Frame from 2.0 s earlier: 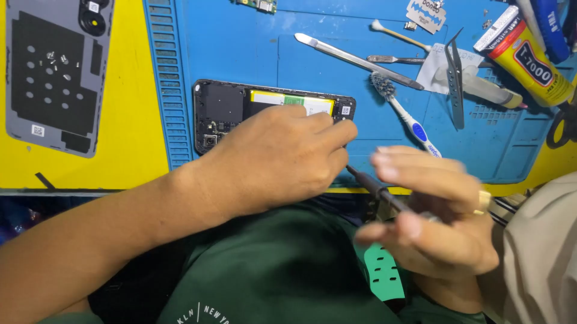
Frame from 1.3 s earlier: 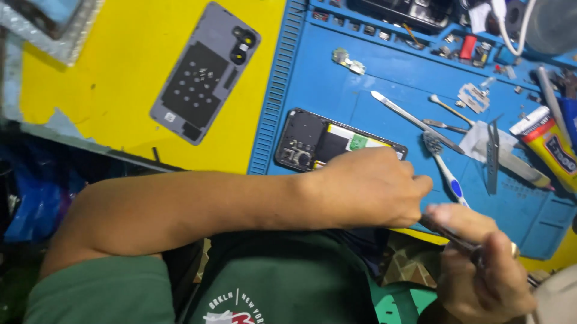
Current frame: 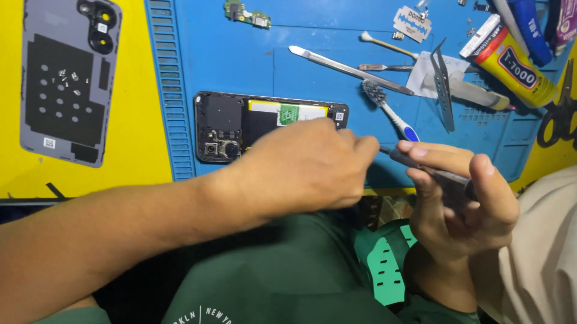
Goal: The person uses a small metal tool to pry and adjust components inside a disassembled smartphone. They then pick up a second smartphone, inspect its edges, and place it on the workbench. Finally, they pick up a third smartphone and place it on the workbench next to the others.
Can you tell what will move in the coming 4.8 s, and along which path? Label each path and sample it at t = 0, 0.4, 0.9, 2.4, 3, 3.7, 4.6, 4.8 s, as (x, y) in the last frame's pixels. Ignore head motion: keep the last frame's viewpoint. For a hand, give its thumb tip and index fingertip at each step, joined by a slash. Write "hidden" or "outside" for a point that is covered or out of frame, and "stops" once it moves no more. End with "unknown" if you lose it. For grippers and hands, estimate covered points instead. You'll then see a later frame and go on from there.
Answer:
gray precision screwdriver: (433, 171) (406, 174) (385, 177) (419, 189) (417, 163) (396, 156) (382, 149) (383, 154)
left hand: (353, 169)/(332, 175) (262, 110)/(251, 124) (78, 104)/(78, 92) (348, 143)/(338, 164) (320, 117)/(320, 126) (322, 110)/(303, 107) (317, 108)/(303, 107) (317, 109)/(304, 106)
right hand: (422, 173)/(481, 164) (403, 182)/(476, 172) (361, 196)/(421, 190) (406, 181)/(431, 187) (412, 165)/(481, 153) (379, 175)/(418, 155) (425, 158)/(422, 160) (379, 162)/(401, 168)

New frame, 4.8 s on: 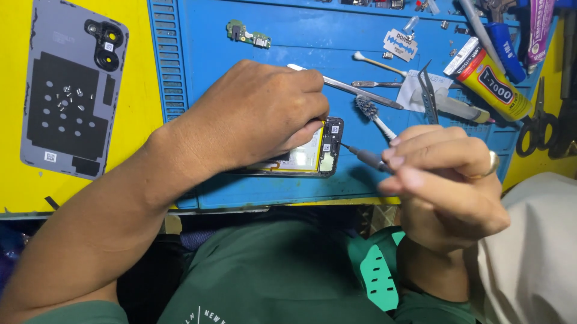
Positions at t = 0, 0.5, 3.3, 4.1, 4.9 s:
gray precision screwdriver: (380, 163) (400, 151) (349, 122) (319, 120) (356, 106)
left hand: (316, 121)/(304, 117) (317, 119)/(304, 119) (345, 128)/(341, 129) (349, 124)/(342, 112) (351, 115)/(339, 106)
right hand: (377, 171)/(398, 176) (405, 149)/(461, 128) unknown

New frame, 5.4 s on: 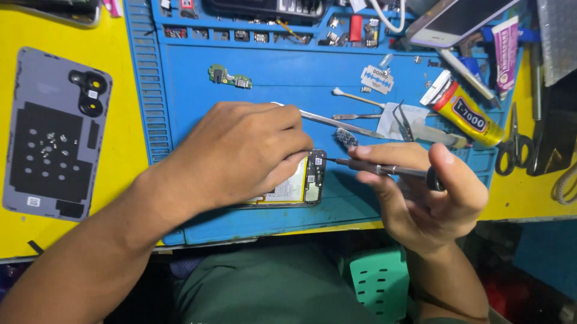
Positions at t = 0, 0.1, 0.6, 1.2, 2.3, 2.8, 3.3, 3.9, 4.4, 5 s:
gray precision screwdriver: (383, 169) (378, 167) (353, 175) (356, 178) (368, 173) (377, 173) (385, 169) (393, 193) (410, 193) (389, 161)
left hand: (305, 155)/(302, 151) (298, 153)/(299, 151) (297, 154)/(306, 152) (298, 154)/(303, 151) (309, 155)/(305, 151) (304, 154)/(301, 152) (299, 150)/(293, 173) (311, 167)/(303, 181) (291, 172)/(286, 171) (140, 113)/(142, 115)
right hand: (371, 179)/(442, 153) (374, 178)/(433, 153) (335, 186)/(368, 182) (351, 212)/(357, 189) (369, 187)/(354, 178) (374, 190)/(372, 176) (393, 193)/(426, 157) (365, 208)/(358, 195) (398, 205)/(368, 204) (389, 170)/(419, 151)

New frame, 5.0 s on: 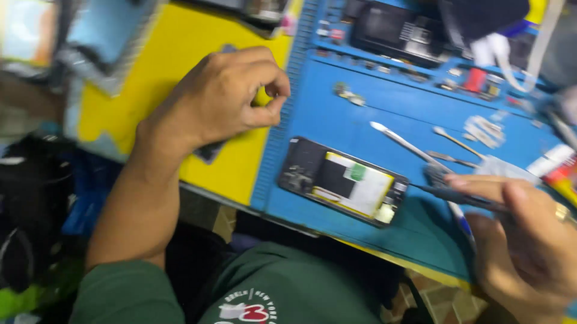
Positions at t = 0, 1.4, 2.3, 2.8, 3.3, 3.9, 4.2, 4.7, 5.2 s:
gray precision screwdriver: (469, 198) (457, 228) (449, 236) (455, 234) (540, 158) (535, 163) stops
curved metal tweezers: (495, 195) (495, 195) (495, 195) (495, 195) (502, 209) (511, 228) (465, 263) (436, 256) (426, 254)
left hand: (273, 98)/(276, 98) (388, 185)/(383, 196) (377, 178)/(366, 188) (373, 180)/(364, 193) (376, 135)/(377, 157) (411, 143)/(401, 166) (385, 186)/(369, 200) (384, 203)/(372, 208) (387, 204)/(372, 207)
right hand: (466, 211)/(505, 191) (441, 236)/(492, 237) (455, 250)/(488, 249) (455, 246)/(489, 244) (529, 154)/(565, 117) (501, 227)/(507, 214) (442, 257)/(455, 249) (418, 254)/(423, 242) (413, 258)/(411, 242)

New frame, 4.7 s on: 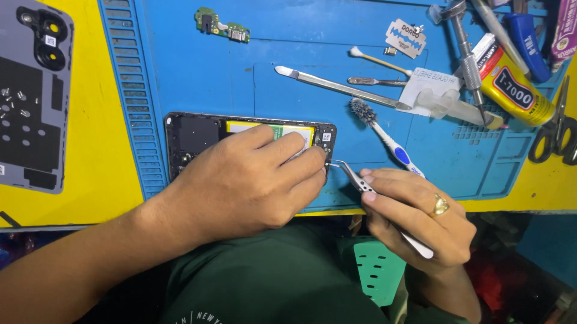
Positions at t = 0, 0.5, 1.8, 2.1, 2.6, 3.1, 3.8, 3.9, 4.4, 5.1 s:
curved metal tweezers: (383, 207) (373, 208) (401, 204) (399, 194) (389, 202) (403, 174) (405, 183) (403, 185) (378, 197) (521, 163)
left hand: (314, 167)/(303, 175) (318, 166)/(303, 173) (315, 150)/(300, 169) (312, 151)/(298, 168) (315, 152)/(298, 168) (316, 149)/(303, 167) (313, 151)/(300, 159) (313, 152)/(295, 159) (309, 132)/(281, 159) (312, 141)/(286, 158)
right hand: (365, 209)/(367, 195) (361, 217)/(355, 198) (375, 205)/(388, 198) (381, 195)/(391, 188) (361, 199)/(374, 194) (372, 175)/(396, 170) (374, 179)/(395, 174) (375, 184)/(391, 179) (370, 204)/(374, 197) (521, 145)/(499, 123)

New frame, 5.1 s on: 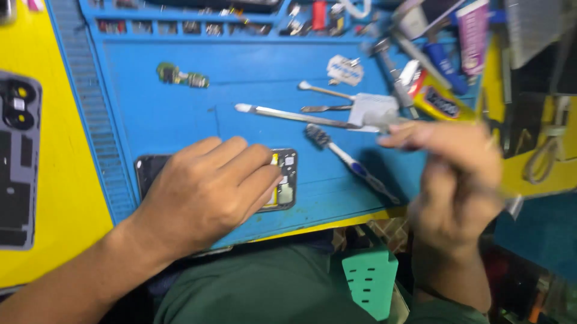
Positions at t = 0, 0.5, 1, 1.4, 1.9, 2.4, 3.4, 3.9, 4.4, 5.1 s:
curved metal tweezers: (442, 167) outside outside outside outside outside (351, 195) (349, 199) (336, 203) (357, 188)
white smartphone in pinkish case: (431, 13) outside outside outside outside outside hidden hidden hidden hidden
left hand: (277, 167)/(255, 185) (277, 179)/(270, 173) (275, 176)/(274, 163) (278, 175)/(277, 163) (276, 173)/(274, 159) (269, 165)/(275, 155) (278, 164)/(258, 197) (273, 168)/(255, 197) (273, 169)/(253, 196) (276, 160)/(262, 183)
right hand: (440, 152)/(422, 136) outside outside outside outside outside (330, 198)/(333, 195) (329, 203)/(333, 198) (320, 213)/(317, 196) (324, 183)/(341, 180)

